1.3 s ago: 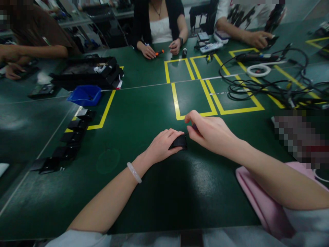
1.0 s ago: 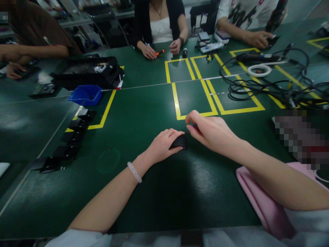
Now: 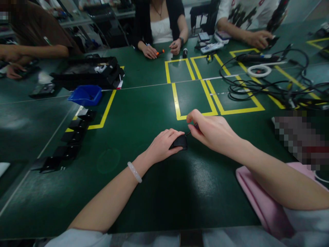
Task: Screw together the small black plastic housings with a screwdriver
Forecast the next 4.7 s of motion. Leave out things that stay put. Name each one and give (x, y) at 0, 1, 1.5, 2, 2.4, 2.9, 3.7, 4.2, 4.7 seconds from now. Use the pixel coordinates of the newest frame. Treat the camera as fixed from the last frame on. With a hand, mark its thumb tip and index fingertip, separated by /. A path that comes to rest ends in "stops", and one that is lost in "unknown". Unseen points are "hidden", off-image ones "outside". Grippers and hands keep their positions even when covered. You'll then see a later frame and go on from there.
right hand: (190, 127)/(189, 122) (190, 126)/(188, 122) (190, 127)/(188, 124) (190, 127)/(188, 124) (189, 126)/(188, 120) (189, 127)/(188, 125) (185, 130)/(189, 129) (185, 129)/(188, 127) (186, 128)/(187, 126)

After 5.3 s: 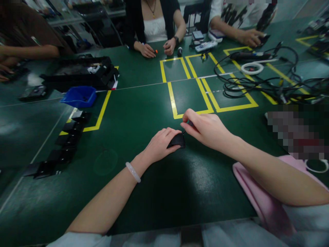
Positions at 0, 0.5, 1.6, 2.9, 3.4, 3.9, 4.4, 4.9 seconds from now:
left hand: (180, 146)/(181, 134) (180, 146)/(182, 134) (180, 146)/(182, 134) (180, 147)/(182, 134) (180, 146)/(183, 134) (180, 148)/(183, 132) (183, 144)/(183, 133) (188, 143)/(182, 133)
right hand: (182, 125)/(185, 123) (188, 124)/(189, 121) (186, 127)/(186, 124) (189, 125)/(187, 119) (191, 123)/(188, 118) (191, 123)/(188, 118) (188, 124)/(188, 121) (190, 126)/(186, 120)

